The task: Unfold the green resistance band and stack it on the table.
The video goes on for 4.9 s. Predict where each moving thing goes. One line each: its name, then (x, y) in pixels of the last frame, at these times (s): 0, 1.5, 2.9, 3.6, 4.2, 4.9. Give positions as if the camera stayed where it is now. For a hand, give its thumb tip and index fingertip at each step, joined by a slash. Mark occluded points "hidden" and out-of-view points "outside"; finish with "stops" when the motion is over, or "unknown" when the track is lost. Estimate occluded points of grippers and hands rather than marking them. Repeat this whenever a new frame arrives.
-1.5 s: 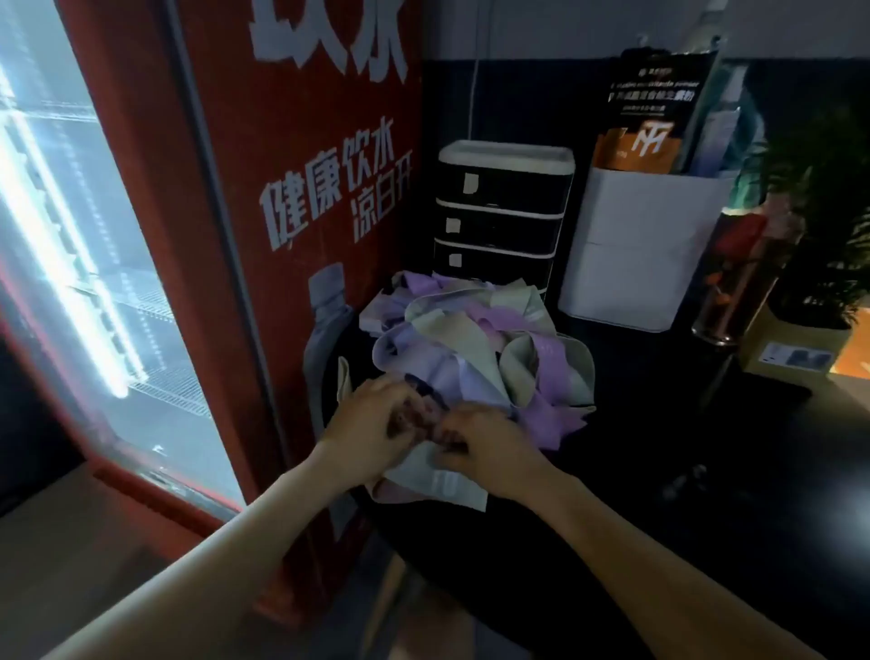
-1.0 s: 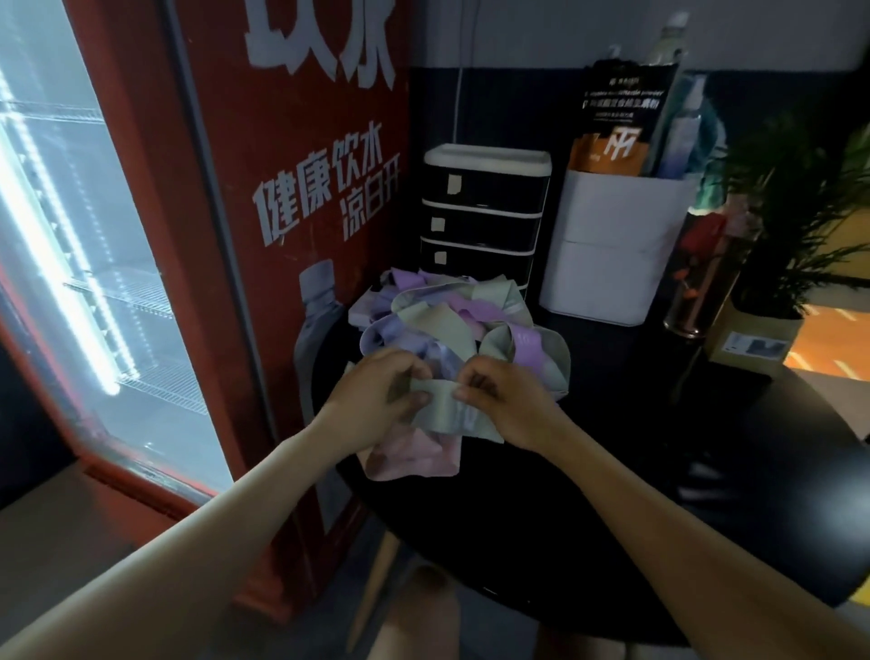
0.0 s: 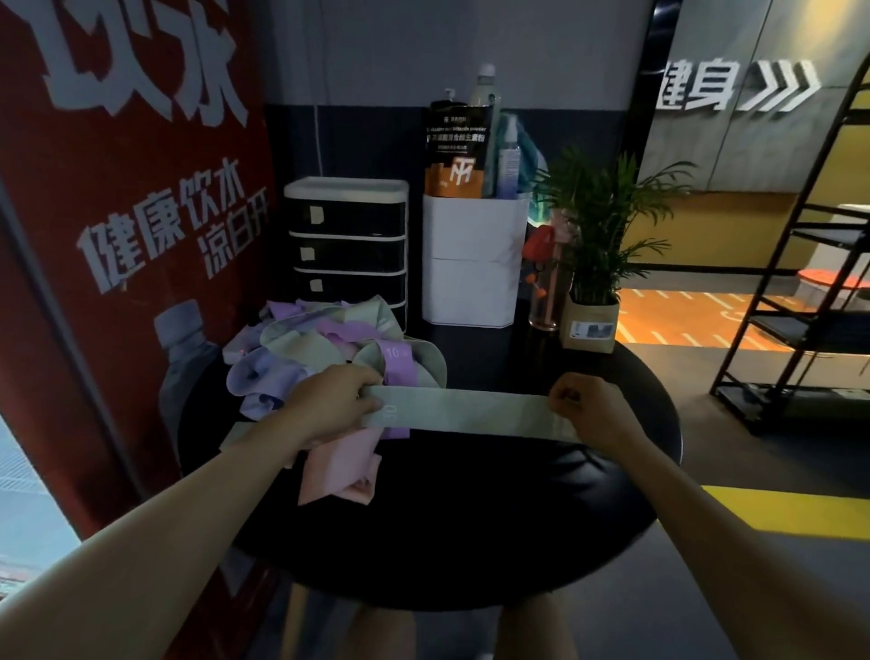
green resistance band: (465, 411) (577, 359) (554, 349) stops
green resistance band: (313, 348) (313, 348) (313, 348) (305, 342) (353, 277) (418, 257)
left hand: (379, 397)/(374, 403) (488, 358)/(485, 356) (310, 332)/(315, 322) (276, 310)/(279, 311) (362, 216)/(364, 219) (410, 282)/(404, 286)
right hand: (552, 401)/(550, 403) (644, 383)/(646, 376) (390, 335)/(391, 323) (344, 325)/(344, 319) (367, 248)/(373, 253) (444, 206)/(438, 215)

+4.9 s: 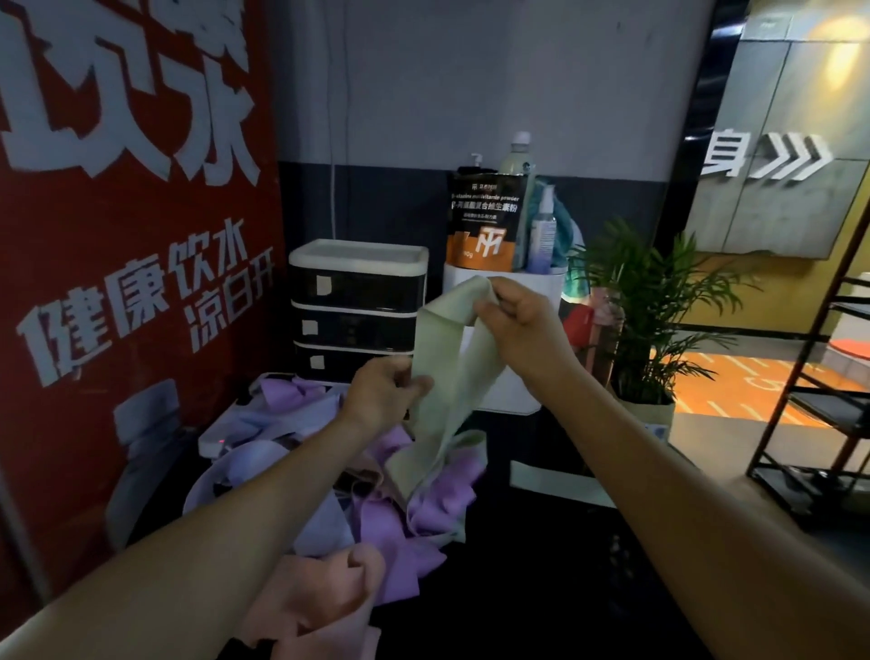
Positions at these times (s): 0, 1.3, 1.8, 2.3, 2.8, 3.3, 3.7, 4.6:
green resistance band: (446, 374) (458, 397) (468, 400) (506, 406) (517, 404) (509, 379) (512, 408) (527, 395)
left hand: (429, 380)/(421, 383) (467, 302)/(470, 308) (467, 291)/(478, 299) (474, 435)/(481, 418) (437, 488)/(437, 464) (397, 381)/(384, 399) (416, 415)/(396, 429) (505, 332)/(514, 314)
right hand: (479, 300)/(470, 308) (486, 319)/(476, 294) (476, 320)/(474, 286) (564, 261)/(555, 281) (637, 295)/(622, 301) (636, 314)/(624, 316) (624, 323)/(614, 329) (535, 305)/(519, 310)

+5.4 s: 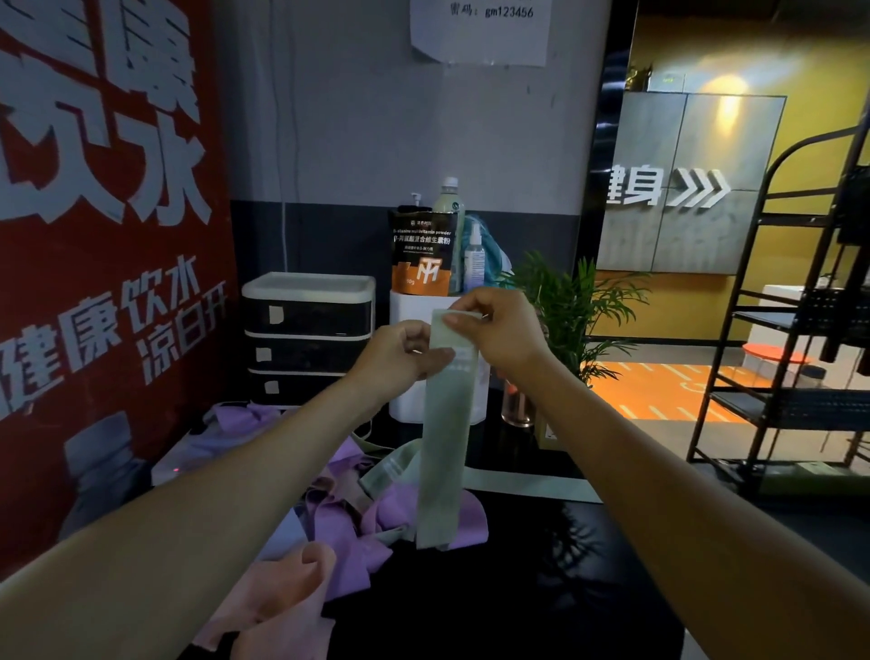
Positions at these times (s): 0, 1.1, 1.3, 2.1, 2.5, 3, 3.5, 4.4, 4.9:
green resistance band: (446, 429) (582, 445) (579, 449) (575, 449) (562, 443) (563, 508) stops
green resistance band: (391, 469) (391, 469) (391, 469) (391, 469) (391, 469) (406, 461) (386, 446) (359, 416) (381, 450)
left hand: (452, 351)/(451, 344) (463, 452)/(458, 449) (470, 462)/(459, 460) (467, 488)/(464, 466) (468, 474)/(469, 452) (394, 444)/(395, 429) (374, 438)/(378, 416) (346, 378)/(352, 387) (341, 391)/(347, 400)
right hand: (447, 313)/(448, 316) (628, 464)/(629, 466) (632, 478)/(628, 482) (572, 492)/(566, 485) (553, 488)/(549, 472) (422, 465)/(431, 432) (393, 421)/(407, 430) (416, 325)/(412, 319) (438, 411)/(431, 410)

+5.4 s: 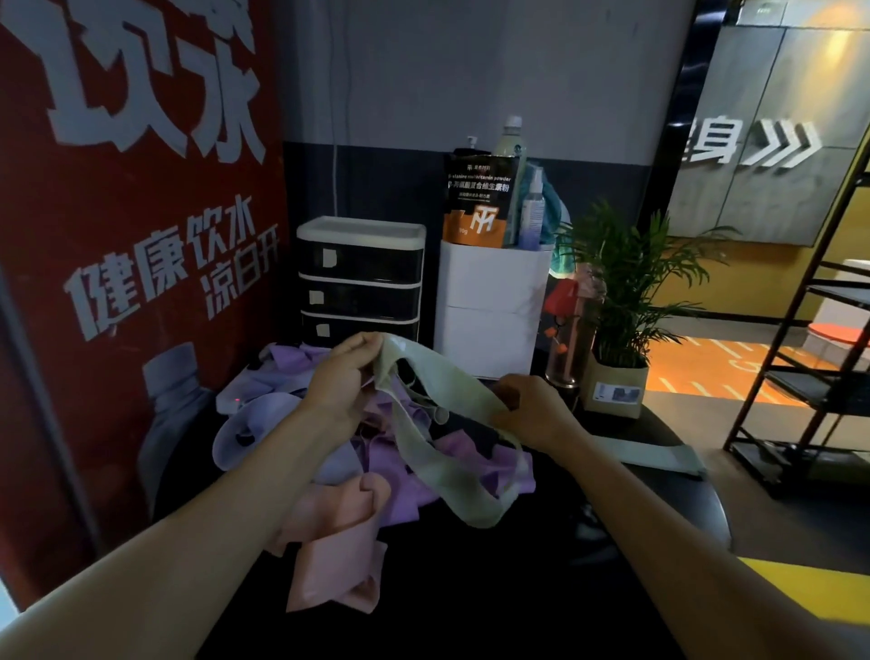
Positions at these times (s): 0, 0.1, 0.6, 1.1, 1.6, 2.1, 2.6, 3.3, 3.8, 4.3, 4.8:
green resistance band: (449, 425) (438, 420) (438, 411) (468, 429) (527, 434) (550, 388) (559, 351) (582, 387) (594, 410) (626, 422) (616, 422)
left hand: (380, 337)/(390, 343) (364, 336)/(375, 342) (341, 352)/(356, 358) (372, 374)/(371, 387) (486, 405)/(481, 381) (528, 376)/(527, 382) (551, 293)/(552, 282) (485, 310)/(482, 298) (490, 366)/(484, 361) (514, 412)/(509, 405) (510, 434)/(503, 416)
right hand: (494, 414)/(491, 405) (503, 424)/(511, 431) (522, 406)/(525, 419) (552, 410)/(543, 405) (556, 375)/(543, 362) (556, 358)/(564, 352) (550, 320)/(558, 308) (597, 424)/(595, 429) (656, 467)/(649, 465) (694, 441)/(695, 435) (650, 439)/(649, 421)

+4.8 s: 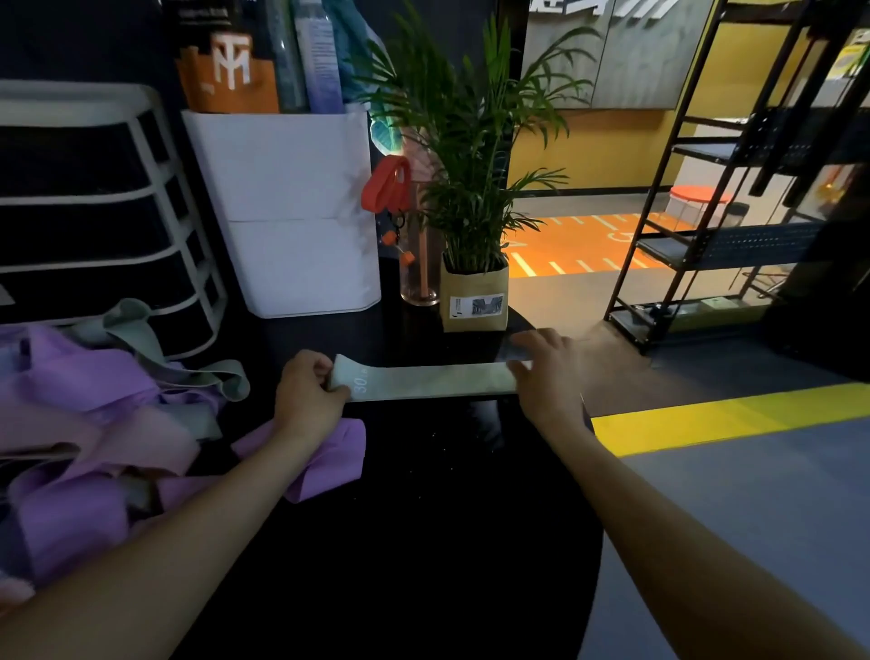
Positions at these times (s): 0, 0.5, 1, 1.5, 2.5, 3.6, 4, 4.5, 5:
green resistance band: (432, 380) (421, 382) (414, 388) (414, 408) (249, 428) stops
green resistance band: (143, 343) (143, 343) (143, 343) (143, 343) (179, 348) (8, 209) outside (46, 217) (30, 282)
left hand: (343, 389)/(331, 368) (333, 399)/(337, 362) (320, 398)/(341, 371) (306, 361)/(307, 340) (79, 360)/(88, 332) outside outside outside outside
right hand: (513, 359)/(512, 336) (438, 388)/(433, 365) (439, 386)/(429, 375) (389, 379)/(378, 357) (231, 343)/(219, 344) outside outside outside (184, 185)/(167, 171)

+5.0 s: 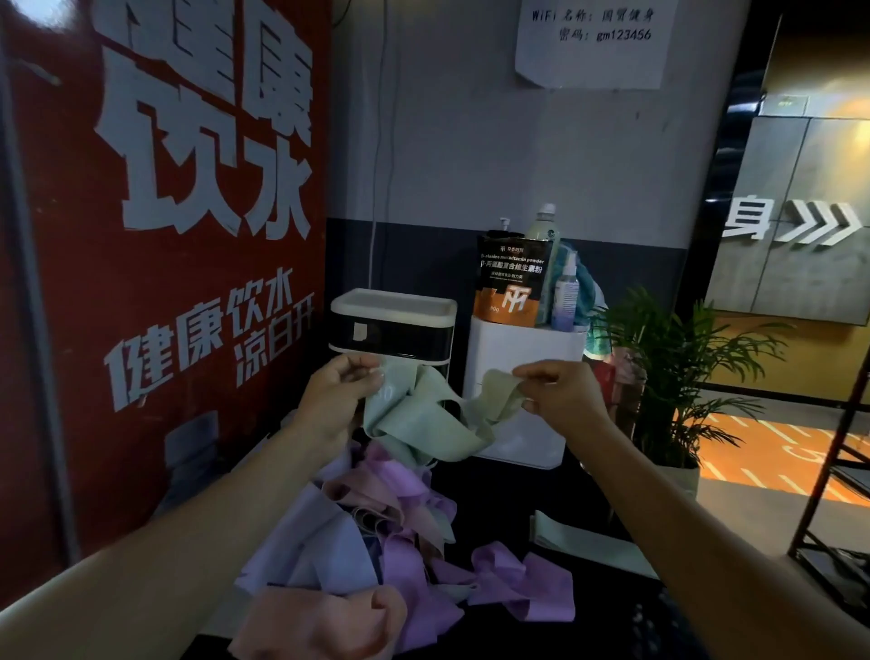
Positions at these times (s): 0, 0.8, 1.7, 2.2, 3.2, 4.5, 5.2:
green resistance band: (421, 412) (400, 442) (444, 453) (389, 436) (372, 495) (338, 421) (334, 389)
green resistance band: (496, 401) hidden (493, 532) (465, 444) (430, 532) (459, 504) (423, 547)
left hand: (380, 378)/(380, 367) (378, 374)/(387, 368) (433, 433)/(423, 441) (312, 405)/(314, 408) (362, 443)/(342, 446) (294, 338)/(293, 343) (328, 282)/(330, 292)
right hand: (525, 383)/(515, 373) (387, 433)/(391, 406) (468, 383)/(468, 415) (514, 411)/(508, 433) (399, 493)/(422, 485) (495, 463)/(483, 474) (400, 453)/(395, 441)

